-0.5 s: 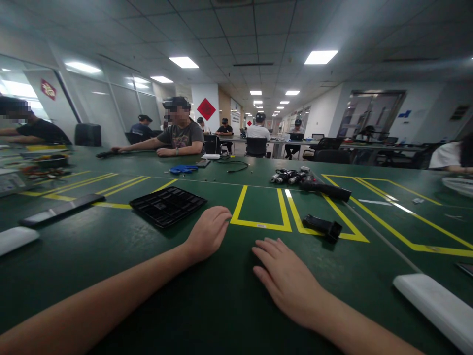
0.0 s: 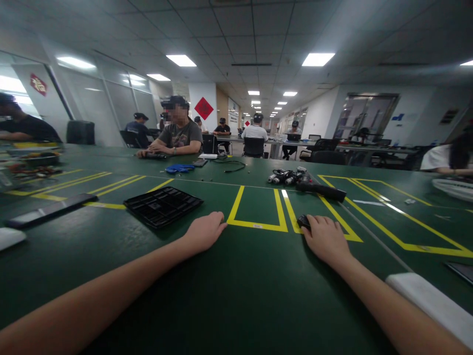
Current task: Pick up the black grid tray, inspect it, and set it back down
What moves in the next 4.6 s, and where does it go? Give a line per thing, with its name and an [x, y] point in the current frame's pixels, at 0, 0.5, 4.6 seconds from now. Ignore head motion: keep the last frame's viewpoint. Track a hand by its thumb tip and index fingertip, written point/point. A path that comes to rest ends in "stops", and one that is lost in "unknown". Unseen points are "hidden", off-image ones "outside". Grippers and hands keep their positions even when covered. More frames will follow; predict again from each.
black grid tray: [163, 205] [165, 205] [262, 239]
left hand: [226, 226]/[222, 225] [170, 193]/[162, 199] [235, 240]/[231, 229]
right hand: [304, 226]/[306, 218] [304, 226]/[306, 218] [271, 243]/[258, 228]

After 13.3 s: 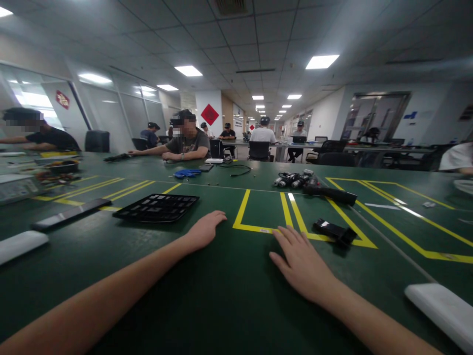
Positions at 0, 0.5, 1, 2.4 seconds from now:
black grid tray: [157, 208] [157, 208] [157, 208] [184, 205]
black plastic stand bracket: [334, 232] [334, 232] [324, 228] [315, 228]
left hand: [211, 222]/[225, 217] [256, 277]/[267, 268] [244, 249]/[249, 243] [186, 209]/[177, 214]
right hand: [274, 251]/[274, 232] [271, 260]/[265, 246] [321, 230]/[322, 223] [311, 232]/[309, 219]

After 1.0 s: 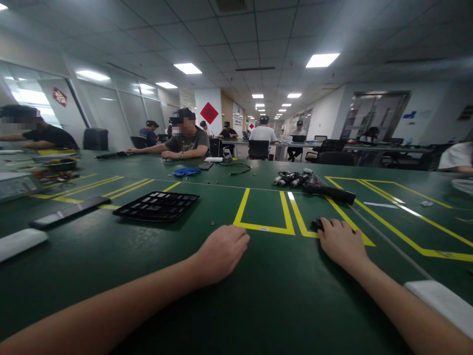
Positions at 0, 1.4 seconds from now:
black grid tray: [157, 207] [184, 203]
left hand: [245, 247]/[250, 240] [186, 207]/[177, 212]
right hand: [321, 228]/[321, 221] [310, 230]/[309, 217]

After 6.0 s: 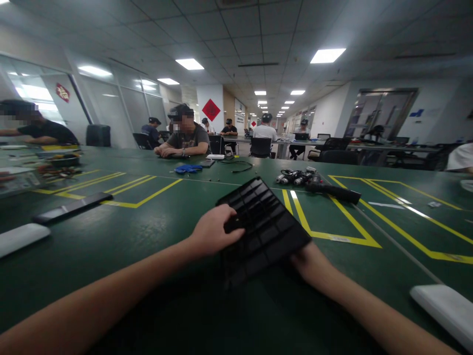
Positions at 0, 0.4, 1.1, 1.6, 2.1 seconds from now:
black grid tray: [260, 230] [176, 202] stops
left hand: [239, 231]/[234, 221] [181, 203]/[168, 209] [240, 235]/[240, 232] [239, 236]/[230, 241] [178, 191]/[170, 197]

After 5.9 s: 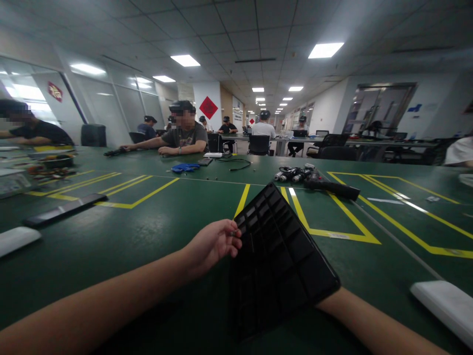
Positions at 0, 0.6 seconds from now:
black grid tray: [281, 256] [257, 232]
left hand: [237, 233]/[237, 230] [236, 232]/[231, 222]

